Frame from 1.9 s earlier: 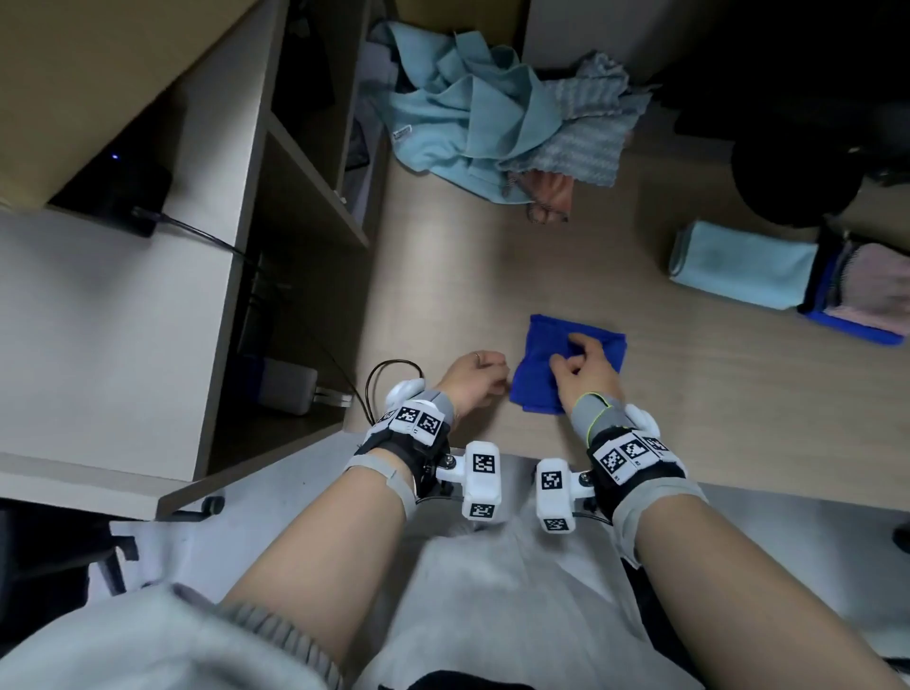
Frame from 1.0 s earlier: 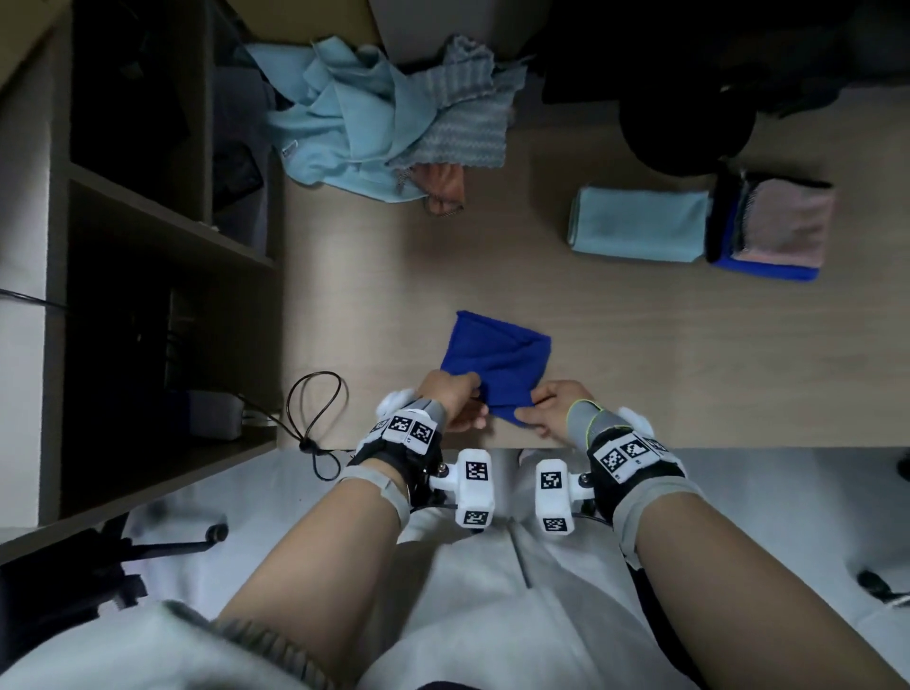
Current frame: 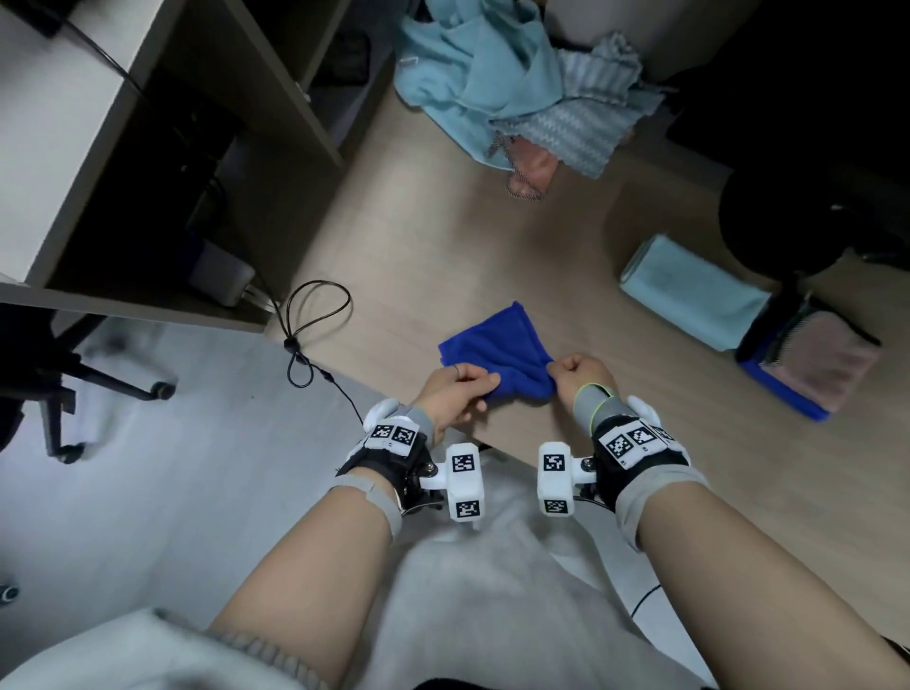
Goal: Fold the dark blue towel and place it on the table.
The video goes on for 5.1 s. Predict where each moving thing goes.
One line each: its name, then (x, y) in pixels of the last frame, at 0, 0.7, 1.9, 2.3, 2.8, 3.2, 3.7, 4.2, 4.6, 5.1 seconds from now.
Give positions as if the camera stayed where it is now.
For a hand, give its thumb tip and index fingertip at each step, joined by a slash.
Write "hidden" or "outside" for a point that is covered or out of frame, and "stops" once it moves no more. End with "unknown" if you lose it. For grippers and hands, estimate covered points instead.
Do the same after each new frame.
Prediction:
dark blue towel: (502, 351) (512, 288) (499, 225) (470, 219) (484, 227) (500, 253) (512, 225) (512, 273) (507, 305) (507, 303)
left hand: (497, 378)/(488, 381) (500, 232)/(485, 242) (462, 180)/(506, 161) (446, 156)/(485, 125) (436, 176)/(460, 150) (453, 207)/(462, 197) (460, 173)/(471, 163) (443, 285)/(455, 273) (450, 322)/(456, 321) (474, 281)/(460, 271)
right hand: (551, 366)/(554, 377) (579, 282)/(573, 288) (579, 201)/(523, 235) (535, 183)/(499, 185) (532, 209)/(556, 172) (563, 240)/(559, 229) (585, 203)/(581, 188) (543, 333)/(571, 288) (544, 360)/(552, 338) (548, 302)/(568, 312)

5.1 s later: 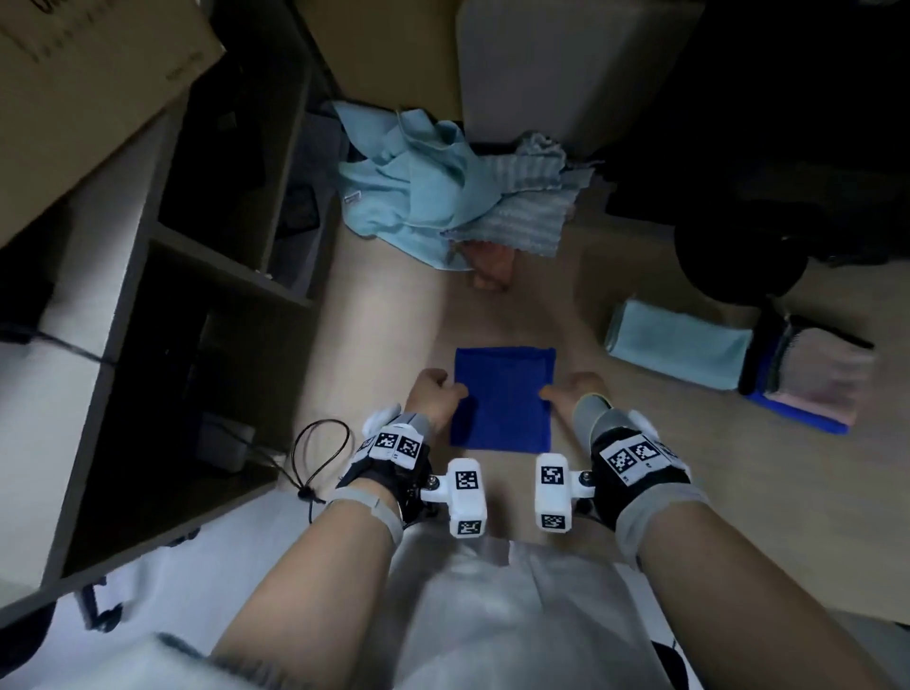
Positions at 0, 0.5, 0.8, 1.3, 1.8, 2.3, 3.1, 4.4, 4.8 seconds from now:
dark blue towel: (503, 398) (505, 396) (524, 395) (578, 425) (695, 419) (761, 465) (796, 481) (817, 542) hidden
stack of folded pink, black and blue cloths: (812, 370) (812, 370) (812, 370) (812, 370) (812, 370) (812, 370) (812, 370) (794, 463) (762, 479)
left hand: (467, 390)/(450, 377) (482, 382)/(471, 385) (492, 380)/(486, 378) (558, 397)/(563, 393) (679, 380)/(680, 380) (758, 458)/(728, 424) (769, 431)/(763, 429) (826, 463)/(804, 444) (777, 472)/(746, 446)
right hand: (542, 389)/(564, 388) (524, 380)/(536, 385) (550, 383)/(556, 374) (614, 390)/(588, 399) (737, 386)/(681, 388) (791, 451)/(786, 435) (864, 432)/(863, 437) (858, 480)/(846, 466) (832, 477)/(830, 475)

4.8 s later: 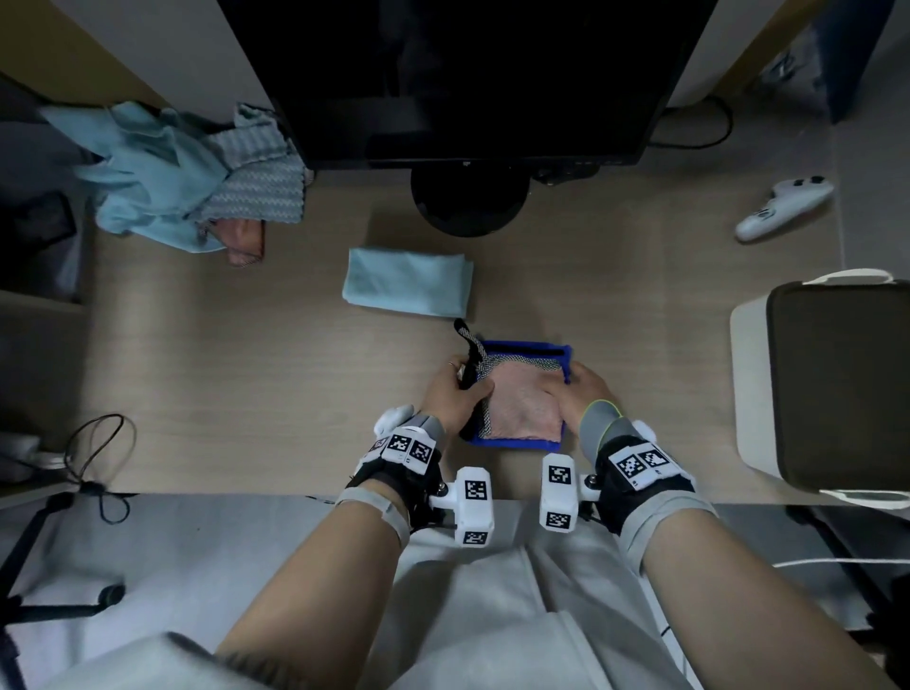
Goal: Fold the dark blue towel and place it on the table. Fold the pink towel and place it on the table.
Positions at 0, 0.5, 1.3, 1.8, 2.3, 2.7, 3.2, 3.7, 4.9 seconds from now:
stack of folded pink, black and blue cloths: (518, 396) (516, 393) (567, 329) (589, 325) stops
salmon pink towel: (240, 239) (240, 239) (240, 239) (240, 239) (240, 239) (226, 276) (250, 306) (233, 319) (214, 272)
left hand: (494, 383)/(480, 366) (496, 384)/(471, 376) (515, 318)/(500, 305) (275, 314)/(278, 299) (140, 334)/(141, 325) (159, 270)/(147, 247) (185, 312)/(181, 284) (66, 295)/(60, 304) (63, 300)/(69, 304)
right hand: (540, 378)/(542, 377) (532, 380)/(555, 380) (588, 305)/(626, 286) (335, 290)/(335, 287) (215, 289)/(238, 255) (181, 240)/(177, 255) (218, 283)/(196, 267) (245, 300)/(246, 288) (254, 275)/(259, 273)

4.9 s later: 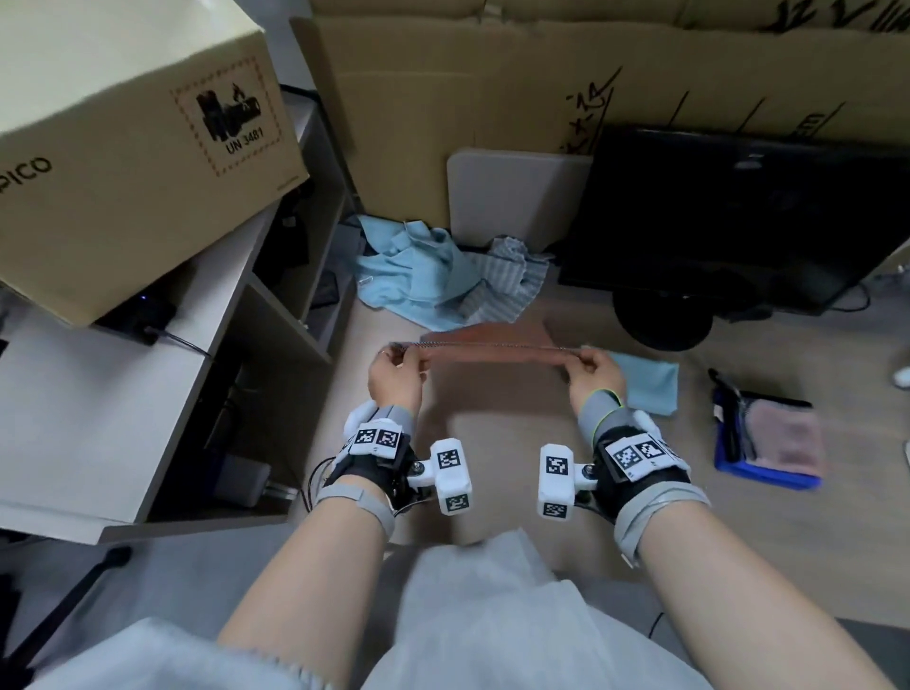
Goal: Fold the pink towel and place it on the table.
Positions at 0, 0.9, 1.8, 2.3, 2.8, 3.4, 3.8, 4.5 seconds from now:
salmon pink towel: (492, 346) (481, 416) (476, 412) (508, 439) (501, 449) (503, 439) (502, 448) (622, 431)
left hand: (416, 349)/(420, 352) (413, 392)/(416, 401) (414, 371)/(415, 376) (451, 429)/(449, 423) (470, 433)/(472, 440) (460, 423)/(467, 433) (482, 444)/(488, 442) (605, 434)/(606, 431)
right hand: (567, 352)/(568, 351) (543, 402)/(543, 403) (508, 387)/(537, 425) (549, 435)/(571, 432) (526, 432)/(531, 428) (467, 428)/(468, 426) (512, 441)/(531, 439) (641, 430)/(640, 430)

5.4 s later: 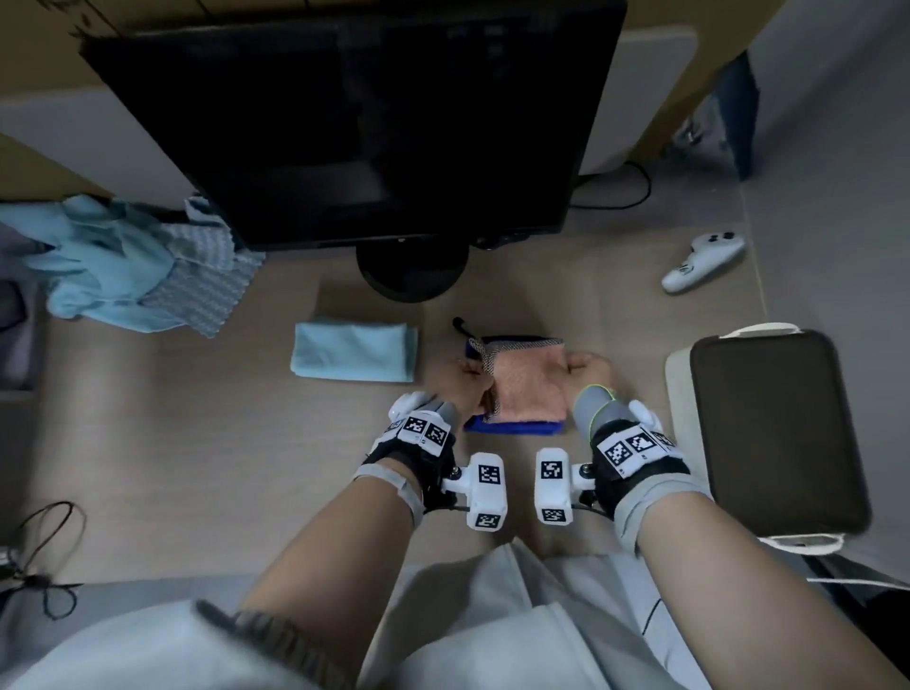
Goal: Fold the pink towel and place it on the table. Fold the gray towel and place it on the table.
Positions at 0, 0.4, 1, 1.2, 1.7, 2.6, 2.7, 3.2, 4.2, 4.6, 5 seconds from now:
gray striped towel: (208, 272) (208, 272) (208, 272) (208, 272) (178, 280) (193, 457) (189, 457) (163, 464) (52, 448) (55, 427) (203, 485)
left hand: (487, 379)/(488, 374) (478, 369)/(469, 375) (168, 383)/(167, 386) (113, 409)/(112, 409) (128, 401)/(121, 385) (76, 492)/(85, 491) (51, 493)/(67, 489) (32, 498)/(32, 478) outside outside (75, 549)/(96, 549)
right hand: (542, 362)/(552, 370) (531, 346)/(546, 366) (214, 346)/(231, 348) (185, 349)/(207, 323) (168, 354)/(158, 352) (180, 403)/(186, 413) (183, 399)/(191, 409) (198, 416)/(215, 418) (61, 356)/(36, 378) (152, 388)/(141, 401) (283, 459)/(290, 460)

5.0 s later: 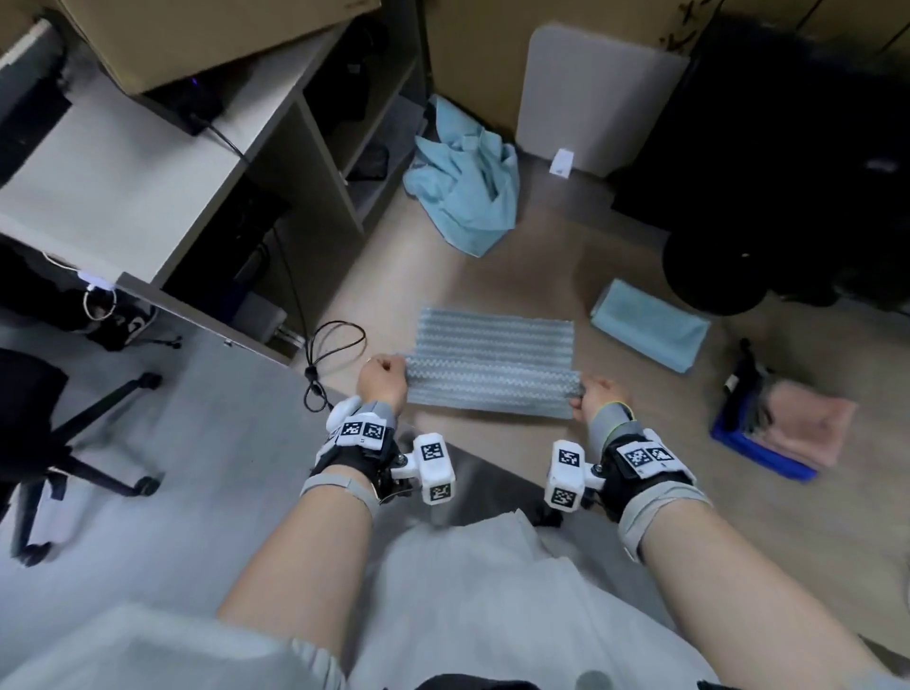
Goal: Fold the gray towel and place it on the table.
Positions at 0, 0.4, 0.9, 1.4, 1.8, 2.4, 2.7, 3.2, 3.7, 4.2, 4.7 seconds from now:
gray striped towel: (493, 364) (492, 347) (493, 347) (493, 346) (528, 375) (485, 368) (474, 362) (479, 369) stops
left hand: (399, 358)/(406, 368) (407, 316)/(412, 326) (419, 307)/(417, 308) (438, 357)/(438, 351) (470, 390)/(461, 384) (455, 355)/(464, 371) (445, 344)/(454, 364) (465, 368)/(464, 373) (449, 371)/(455, 368) (455, 366)/(452, 362) (474, 380)/(460, 370)
right hand: (583, 376)/(582, 380) (582, 334)/(577, 341) (574, 329)/(576, 328) (536, 354)/(557, 367) (569, 386)/(587, 387) (507, 366)/(511, 356) (464, 370)/(476, 355) (516, 372)/(509, 369) (526, 383)/(516, 371) (512, 379)/(511, 361) (552, 393)/(548, 379)

